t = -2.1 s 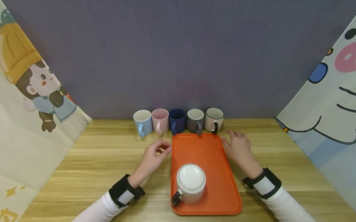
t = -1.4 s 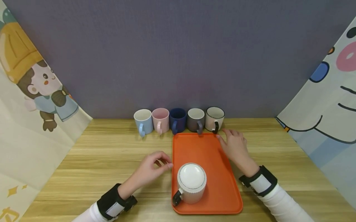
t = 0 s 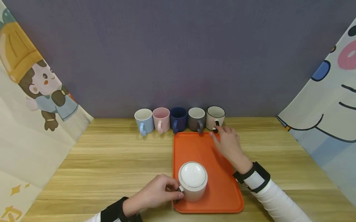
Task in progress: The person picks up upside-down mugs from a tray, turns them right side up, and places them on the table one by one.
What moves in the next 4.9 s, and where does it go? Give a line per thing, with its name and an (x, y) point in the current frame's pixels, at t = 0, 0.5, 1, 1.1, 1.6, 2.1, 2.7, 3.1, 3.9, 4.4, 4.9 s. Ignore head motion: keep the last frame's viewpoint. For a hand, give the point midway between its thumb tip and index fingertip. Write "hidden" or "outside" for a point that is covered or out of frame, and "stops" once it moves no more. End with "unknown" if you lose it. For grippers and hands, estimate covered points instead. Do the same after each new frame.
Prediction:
white ribbed mug with black handle: (192, 181) (193, 180) (187, 163) (185, 158) (177, 135) (177, 126) (179, 117) (182, 113) (190, 108) stops
left hand: (183, 199) (183, 196) (180, 174) (178, 169) (173, 146) (175, 136) (177, 127) (181, 123) (189, 118) (190, 119) (192, 120)
right hand: (215, 131) (217, 131) (218, 129) (218, 128) (215, 128) (208, 129) (201, 132) (195, 131) (196, 123) (197, 123) (201, 122)

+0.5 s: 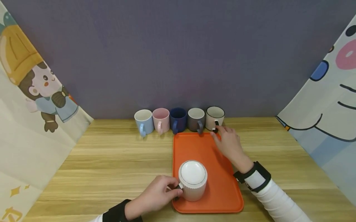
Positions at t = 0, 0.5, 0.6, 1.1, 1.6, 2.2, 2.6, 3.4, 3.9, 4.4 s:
white ribbed mug with black handle: (192, 180) (187, 163) (184, 158) (176, 135) (177, 126) (179, 117) (182, 114) (189, 108) stops
left hand: (183, 196) (180, 175) (178, 169) (172, 146) (174, 136) (177, 127) (181, 123) (188, 119) (190, 119) (191, 120)
right hand: (217, 131) (218, 129) (218, 128) (214, 128) (207, 129) (201, 132) (194, 131) (195, 124) (196, 123) (200, 122)

